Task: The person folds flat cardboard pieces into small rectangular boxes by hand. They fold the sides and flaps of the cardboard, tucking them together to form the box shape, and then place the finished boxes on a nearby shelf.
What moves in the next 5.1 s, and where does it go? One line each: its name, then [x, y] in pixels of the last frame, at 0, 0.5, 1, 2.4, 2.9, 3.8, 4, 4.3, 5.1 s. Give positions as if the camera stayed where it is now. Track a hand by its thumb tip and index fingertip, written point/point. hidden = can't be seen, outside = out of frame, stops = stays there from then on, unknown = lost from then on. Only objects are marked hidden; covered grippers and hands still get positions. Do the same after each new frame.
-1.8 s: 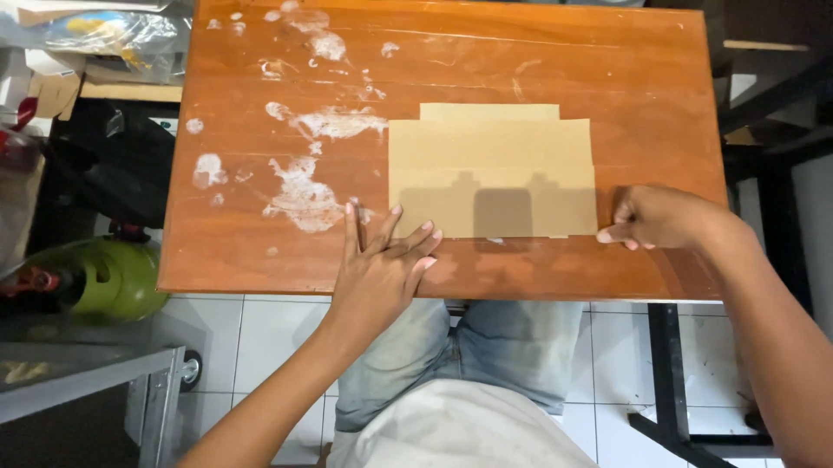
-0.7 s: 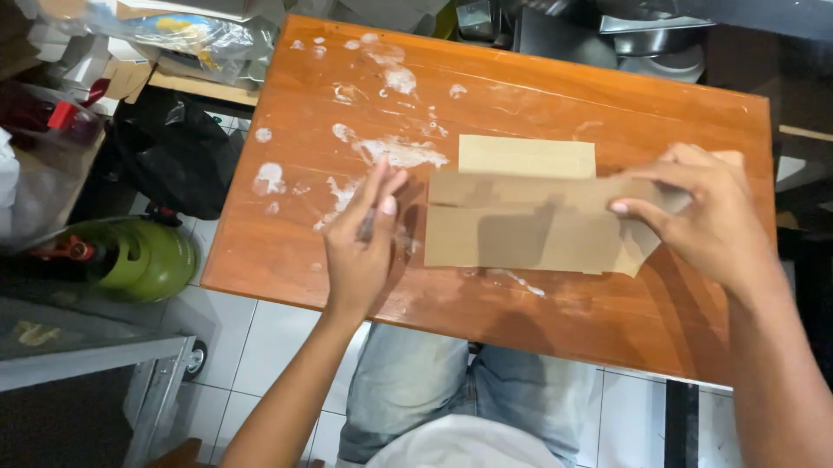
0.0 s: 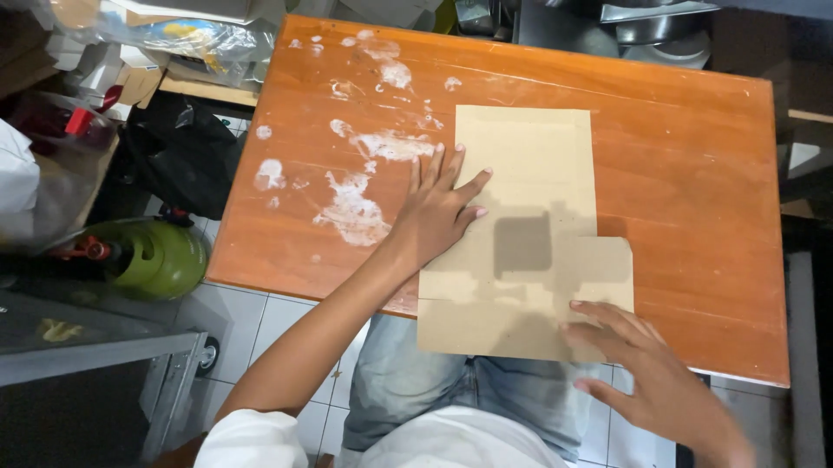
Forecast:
flat brown cardboard box blank: [525, 241] [525, 240] [526, 240] [523, 250] [509, 256] [515, 237] [524, 220] [534, 240] [528, 242]
left hand: [482, 211]/[488, 175] [489, 213]/[493, 173] [487, 199]/[486, 160] [477, 134]/[479, 140] [475, 133]/[478, 141] [481, 154]/[476, 100] [493, 249]/[501, 209] [500, 246]/[502, 203] [498, 197]/[501, 156]
right hand: [587, 365]/[564, 323] [528, 141]/[540, 97] [538, 135]/[526, 132] [482, 139]/[481, 138] [529, 152]/[532, 153] [540, 140]/[542, 119] [562, 113]/[560, 105] [583, 179]/[566, 170] [535, 237]/[532, 200]

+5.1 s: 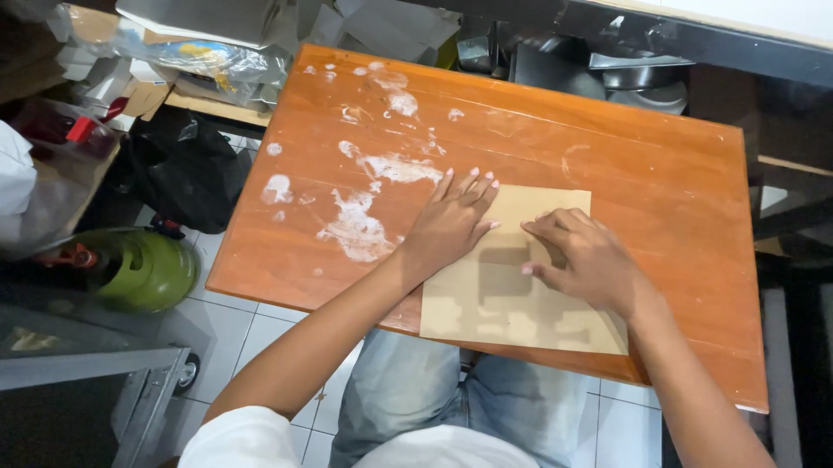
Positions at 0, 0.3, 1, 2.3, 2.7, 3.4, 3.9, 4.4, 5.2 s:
flat brown cardboard box blank: [525, 266] [521, 267] [521, 263] [525, 280] [530, 291] [531, 241] [538, 223] [533, 211] [543, 208]
left hand: [496, 222]/[500, 185] [494, 222]/[494, 185] [497, 221]/[494, 185] [448, 360]/[448, 299] [456, 341]/[423, 284] [447, 315]/[404, 259] [449, 301]/[430, 255] [498, 318]/[498, 274] [498, 267]/[509, 219]
right hand: [531, 261]/[529, 227] [489, 217]/[496, 185] [532, 206]/[527, 192] [526, 286]/[527, 220] [525, 272]/[527, 205] [531, 166]/[527, 159] [477, 334]/[495, 267] [495, 328]/[507, 283] [460, 335]/[489, 282]

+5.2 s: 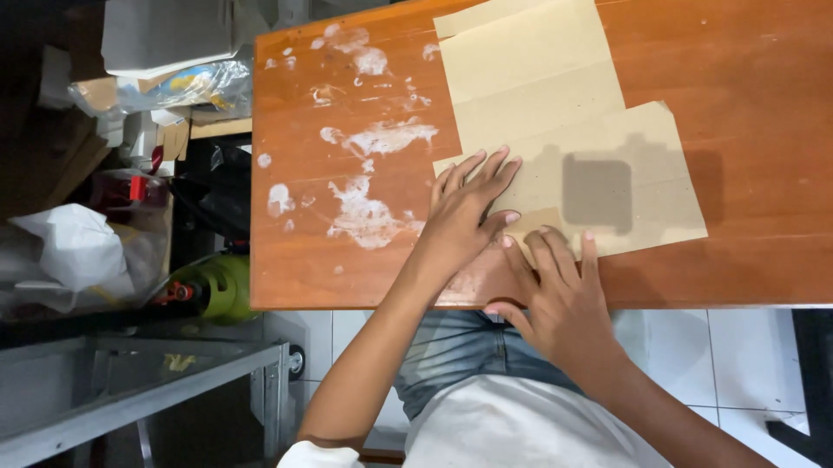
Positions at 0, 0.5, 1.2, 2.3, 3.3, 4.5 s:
flat brown cardboard box blank: [553, 137] [554, 139] [571, 140] [572, 158] [528, 163] [528, 162]
left hand: [518, 219]/[517, 161] [518, 222]/[521, 169] [522, 222]/[528, 168] [500, 168]/[479, 159] [477, 219]/[483, 199] [538, 311]/[512, 247]
right hand: [490, 303]/[507, 240] [476, 299]/[505, 235] [503, 298]/[517, 272] [498, 294]/[515, 223] [498, 244]/[510, 254] [479, 170]/[505, 152]

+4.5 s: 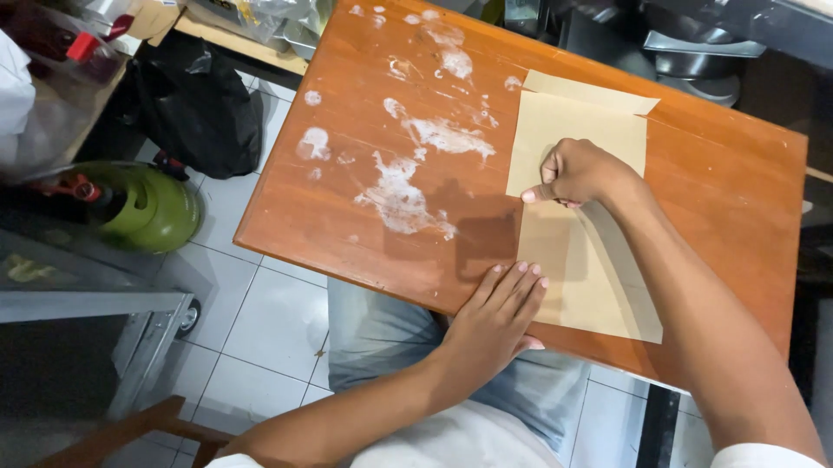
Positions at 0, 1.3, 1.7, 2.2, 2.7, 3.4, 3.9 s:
flat brown cardboard box blank: [583, 214] [605, 237] [602, 234] [588, 235] [586, 233] [581, 221] [577, 236]
left hand: [539, 345]/[544, 281] [532, 212]/[533, 162] [544, 198]/[561, 180] [546, 180]/[561, 161] [534, 224]/[541, 202] [541, 264]/[543, 225] [541, 257]/[546, 229]
right hand: [528, 203]/[562, 197] [540, 245]/[552, 203] [535, 245]/[550, 204] [532, 240]/[535, 221] [545, 196]/[553, 190] [526, 187]/[547, 181] [533, 177]/[558, 170]

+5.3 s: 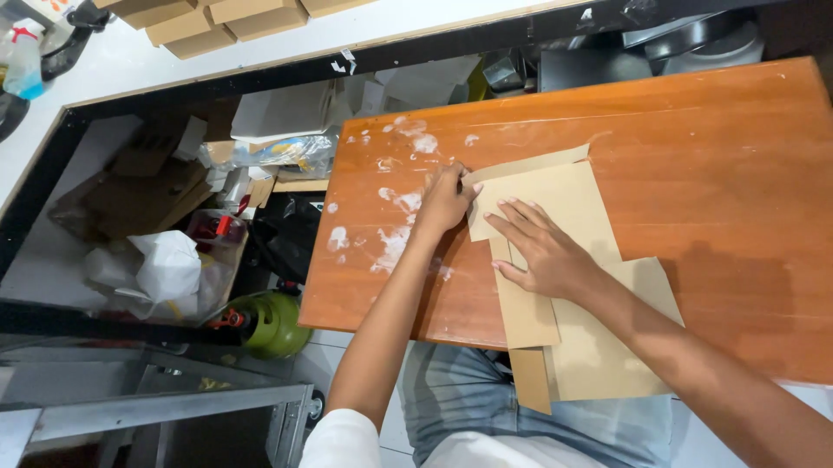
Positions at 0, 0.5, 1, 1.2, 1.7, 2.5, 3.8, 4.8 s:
flat brown cardboard box blank: [562, 279] [562, 278] [558, 274] [551, 277] [538, 267] [543, 266] [556, 273] [555, 271]
left hand: [482, 189]/[471, 182] [478, 180]/[456, 166] [500, 195]/[480, 186] [480, 201]/[477, 204] [512, 285]/[491, 240] [513, 287]/[497, 242] [453, 185]/[453, 178] [481, 175]/[466, 151]
right hand: [496, 265]/[484, 217] [494, 264]/[482, 200] [492, 258]/[478, 212] [493, 251]/[489, 235] [479, 228]/[485, 217] [483, 211]/[497, 186] [493, 211]/[494, 181] [475, 233]/[482, 216]

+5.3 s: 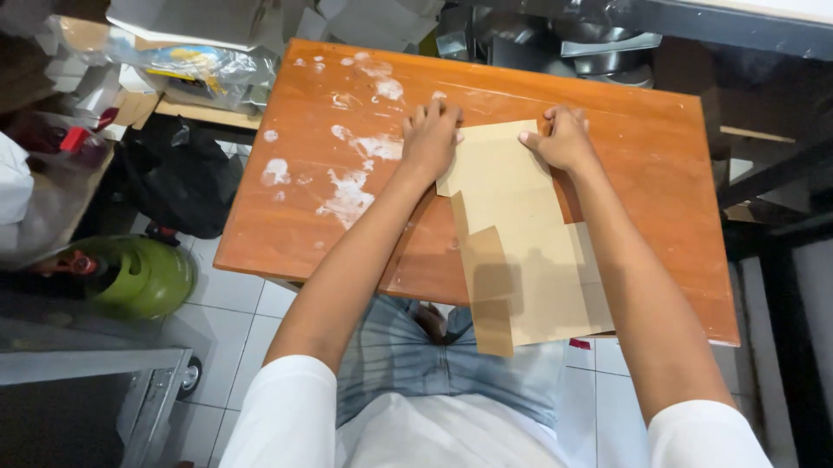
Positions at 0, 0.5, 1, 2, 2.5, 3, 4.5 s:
left hand: [458, 137]/[457, 120] [491, 155]/[506, 130] [489, 145]/[506, 123] [500, 156]/[502, 130] [506, 151]/[502, 127] [492, 156]/[493, 114] [493, 157]/[499, 152]
right hand: [525, 142]/[547, 118] [526, 133]/[535, 120] [511, 145]/[512, 122] [508, 134]/[523, 120] [523, 144]/[544, 133] [515, 165]/[537, 148] [533, 196]/[555, 205]

